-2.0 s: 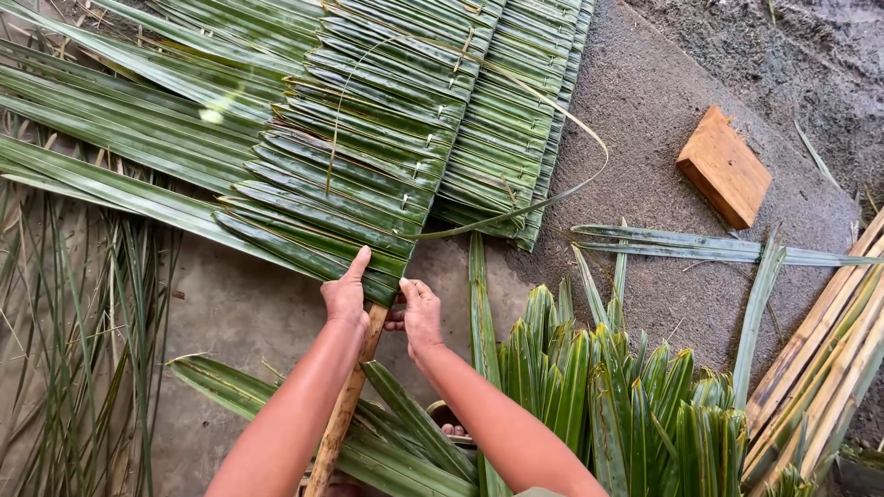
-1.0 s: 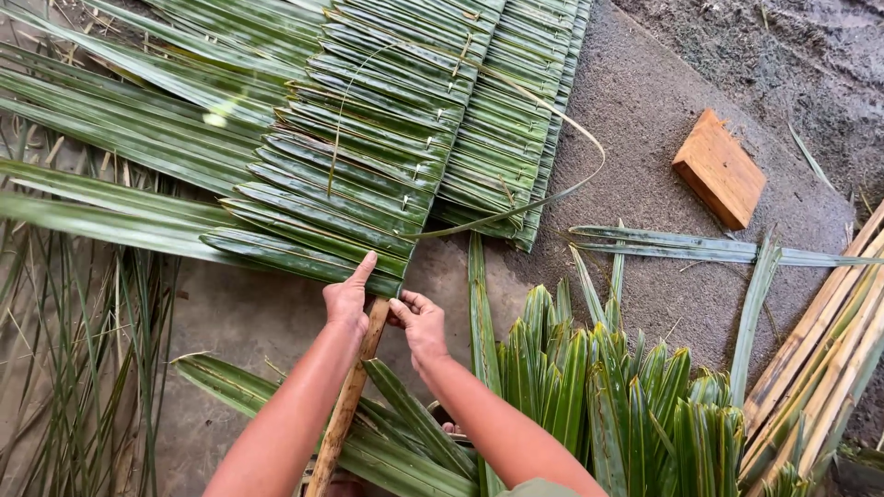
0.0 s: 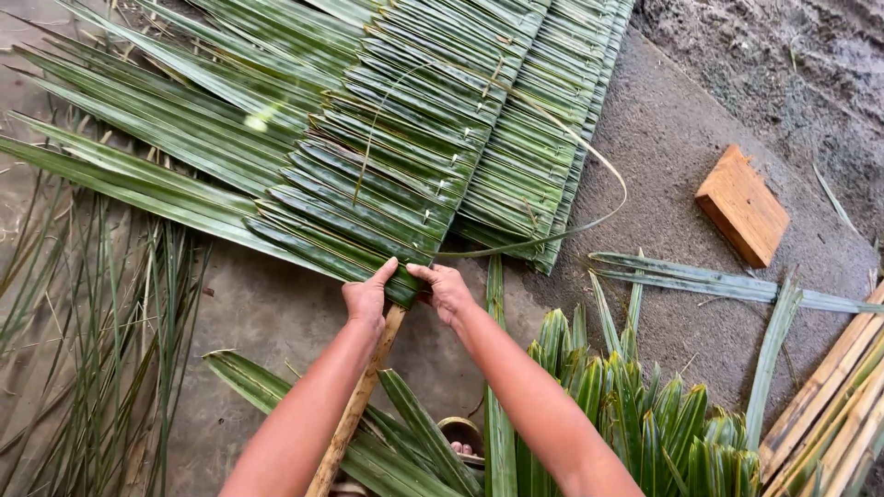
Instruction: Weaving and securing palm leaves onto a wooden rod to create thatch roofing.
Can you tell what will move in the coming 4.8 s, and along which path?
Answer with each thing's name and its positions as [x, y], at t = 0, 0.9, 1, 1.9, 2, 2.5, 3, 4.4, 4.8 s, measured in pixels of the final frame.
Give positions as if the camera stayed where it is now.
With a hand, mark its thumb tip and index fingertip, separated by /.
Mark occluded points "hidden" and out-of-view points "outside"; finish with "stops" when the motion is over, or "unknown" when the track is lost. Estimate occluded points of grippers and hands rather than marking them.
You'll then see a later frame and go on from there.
thin green stitching strip: [620, 184] [620, 184] [620, 184] [608, 169] [609, 170] [596, 248] [592, 304] [673, 422] [651, 422]
right hand: [408, 264]/[410, 263] [406, 260]/[413, 259] [406, 262]/[412, 263] [342, 200]/[344, 196] [346, 186]/[349, 185] [424, 238]/[429, 235] [403, 246]/[407, 245] [397, 247]/[403, 246] [430, 251]/[428, 246]

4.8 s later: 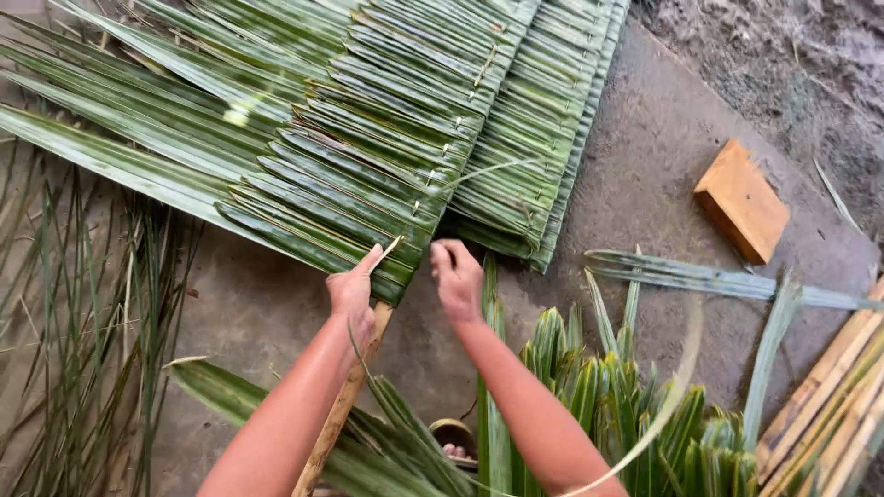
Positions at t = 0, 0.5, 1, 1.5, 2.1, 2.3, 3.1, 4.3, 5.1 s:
thin green stitching strip: [652, 431] [572, 418] [627, 437] [628, 431] [632, 431] [643, 430] [638, 434] [491, 192] [453, 244]
palm thatch panel on wooden rod: [387, 131] [418, 139] [403, 139] [403, 143] [402, 143] [406, 142] [403, 141] [390, 123] [383, 121]
folded green palm leaf: [283, 237] [299, 229] [296, 235] [295, 237] [297, 236] [300, 235] [296, 238] [319, 241] [313, 245]
left hand: [387, 244]/[370, 255] [410, 229]/[385, 251] [393, 239]/[378, 251] [398, 242]/[380, 255] [406, 242]/[385, 256] [402, 244]/[384, 255] [396, 250]/[376, 254] [401, 256]/[390, 277] [373, 236]/[359, 257]
right hand: [424, 252]/[422, 247] [399, 262]/[406, 258] [398, 265]/[396, 265] [397, 264]/[392, 268] [401, 273]/[410, 276] [401, 273]/[405, 279] [399, 273]/[397, 276] [683, 372]/[677, 370] [326, 196]/[330, 187]

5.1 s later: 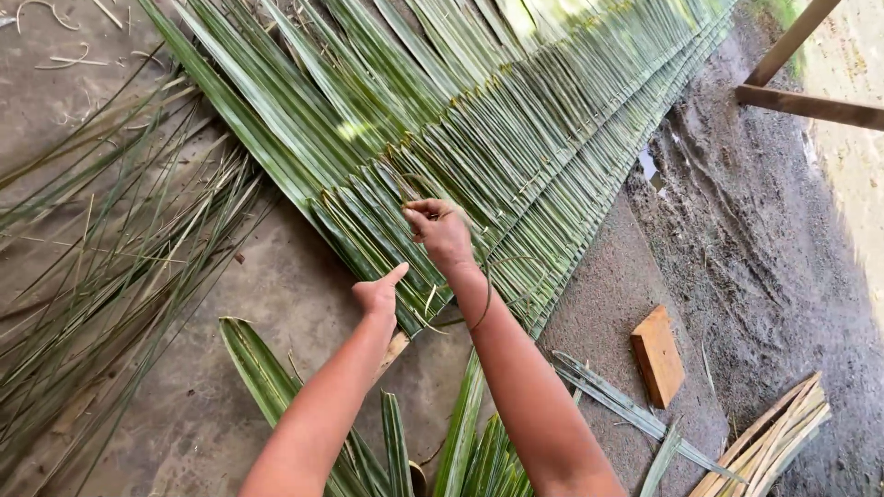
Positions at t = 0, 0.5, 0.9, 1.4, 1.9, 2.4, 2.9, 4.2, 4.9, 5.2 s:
thin green stitching strip: [488, 293] [487, 293] [479, 301] [489, 279] [500, 247] [483, 329] [476, 243] [515, 244] [723, 422] [723, 422]
palm thatch panel on wooden rod: [456, 173] [451, 174] [451, 175] [453, 173] [461, 183] [463, 186] [461, 186] [463, 185] [429, 194] [429, 194]
folded green palm leaf: [348, 248] [342, 243] [340, 244] [344, 248] [356, 246] [361, 244] [355, 248] [356, 243] [366, 240] [366, 240]
left hand: [408, 261]/[380, 275] [405, 262]/[377, 272] [401, 270]/[381, 274] [415, 273]/[392, 281] [432, 285]/[415, 292] [434, 285]/[422, 299] [436, 286]/[416, 293] [432, 283]/[424, 286] [367, 298]/[364, 285] [391, 378]/[400, 370]
right hand: [407, 212]/[410, 206] [399, 244]/[403, 242] [399, 243]/[404, 240] [544, 209]/[549, 193] [439, 310]/[442, 305] [434, 391]/[436, 379] [443, 325]/[443, 326] [367, 421]/[371, 479] [628, 410]/[640, 369] outside

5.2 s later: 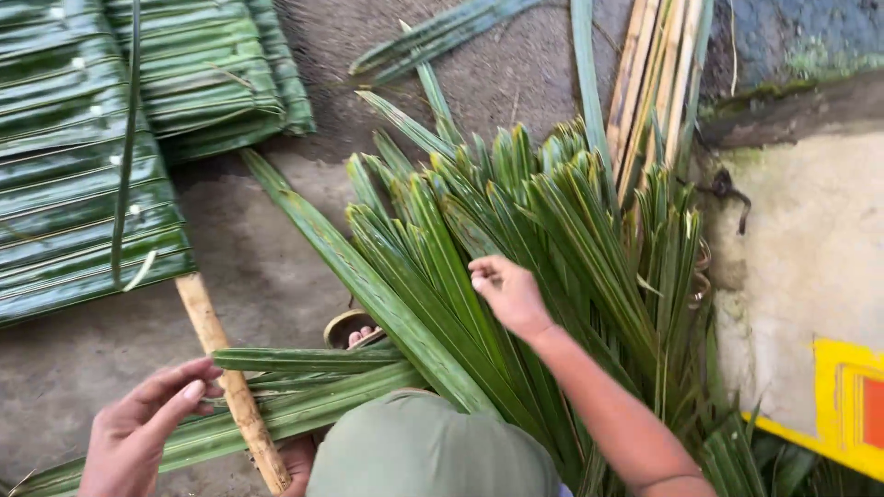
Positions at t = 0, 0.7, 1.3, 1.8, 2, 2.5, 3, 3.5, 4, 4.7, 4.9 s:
long green palm leaf: [421, 283] [427, 294] [463, 306] [440, 306] [389, 333] [372, 335] [372, 337] [370, 337] [369, 335] [361, 312] [363, 309]
long green palm leaf: hidden [537, 312] [537, 312] [537, 312] [537, 312] [537, 312] [532, 312] [520, 296] [521, 296] [372, 308] [371, 306]
left hand: [191, 392]/[206, 365] [343, 328]/[344, 309] [346, 323]/[348, 306] [349, 319]/[339, 286] [343, 298]/[339, 285] [326, 292]/[319, 280] [333, 290]/[330, 275] [326, 292]/[323, 277] [325, 293]/[321, 278] [355, 303]/[349, 297] [356, 302]/[350, 297]
right hand: [479, 283]/[473, 268] [442, 336]/[458, 315] [466, 294]/[472, 272] [442, 316]/[447, 299] [407, 342]/[403, 334] [449, 290]/[470, 264] [514, 288]/[514, 280] [492, 265]/[489, 252] [489, 274]/[498, 253] [386, 318]/[390, 310] [379, 317]/[385, 309]

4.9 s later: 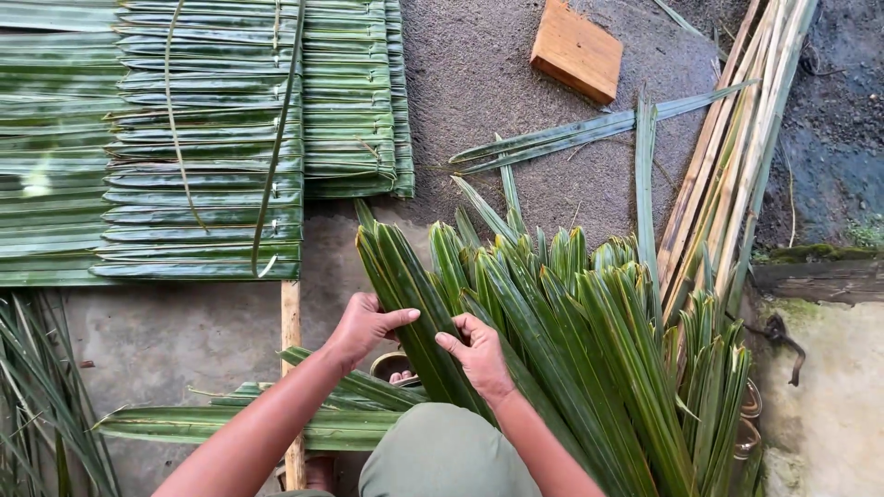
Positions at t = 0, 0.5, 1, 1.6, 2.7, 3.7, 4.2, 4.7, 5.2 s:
long green palm leaf: [418, 329] [420, 327] [424, 325] [332, 318] [338, 312] [333, 317] [346, 313] [314, 313] [288, 301]
long green palm leaf: [442, 320] [441, 318] [439, 317] [318, 304] [317, 300] [314, 305] [331, 300] [299, 301] [271, 288]
left hand: [417, 320]/[410, 315] [423, 317]/[413, 311] [425, 306]/[417, 297] [193, 314]/[186, 325] [220, 305]/[204, 308] [286, 299]/[272, 303] [286, 301]/[273, 307] [288, 298]/[283, 312] [274, 304]/[310, 324]
right hand: [433, 338]/[439, 333] [432, 335]/[440, 333] [441, 342]/[443, 332] [329, 325]/[333, 305] [316, 319]/[319, 308] [326, 306]/[329, 279] [331, 320]/[346, 301] [300, 301]/[315, 304] [304, 294]/[312, 287]

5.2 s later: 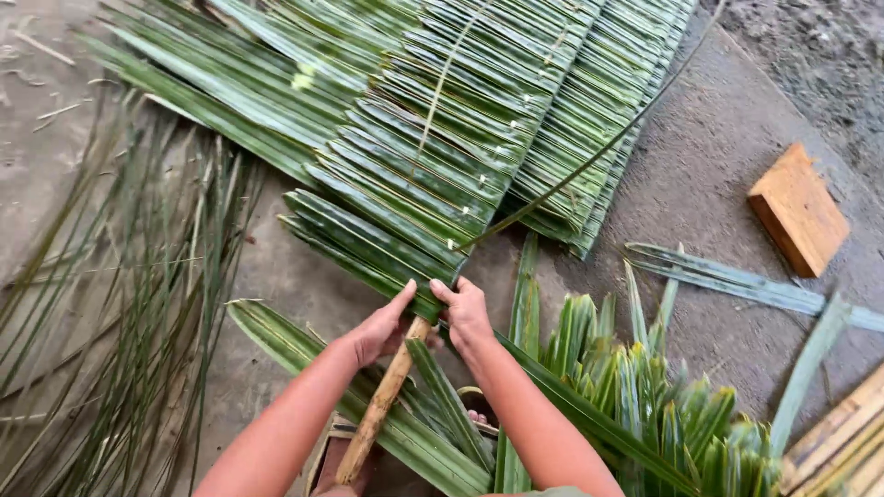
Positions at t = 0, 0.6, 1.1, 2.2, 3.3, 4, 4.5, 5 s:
palm thatch panel on wooden rod: [449, 113] [449, 113] [449, 113] [450, 126] stops
long green palm leaf: [421, 283] [356, 267] [338, 260] [333, 262] [343, 256] [348, 250] [342, 244] [343, 241]
long green palm leaf: [428, 269] [361, 250] [342, 243] [339, 245] [349, 241] [353, 236] [348, 233] [348, 228]
left hand: [426, 284]/[429, 314] [279, 210]/[244, 205] [423, 272]/[408, 275] [423, 273]/[410, 287] [431, 264]/[418, 279] [436, 262]/[421, 271] [432, 260]/[420, 265] [438, 259]/[420, 264]
right hand: [433, 283]/[438, 279] [434, 283]/[439, 279] [433, 282]/[439, 278] [462, 283]/[458, 293] [451, 297]/[443, 307] [461, 280]/[456, 282] [441, 260]/[448, 260] [455, 264]/[452, 266]

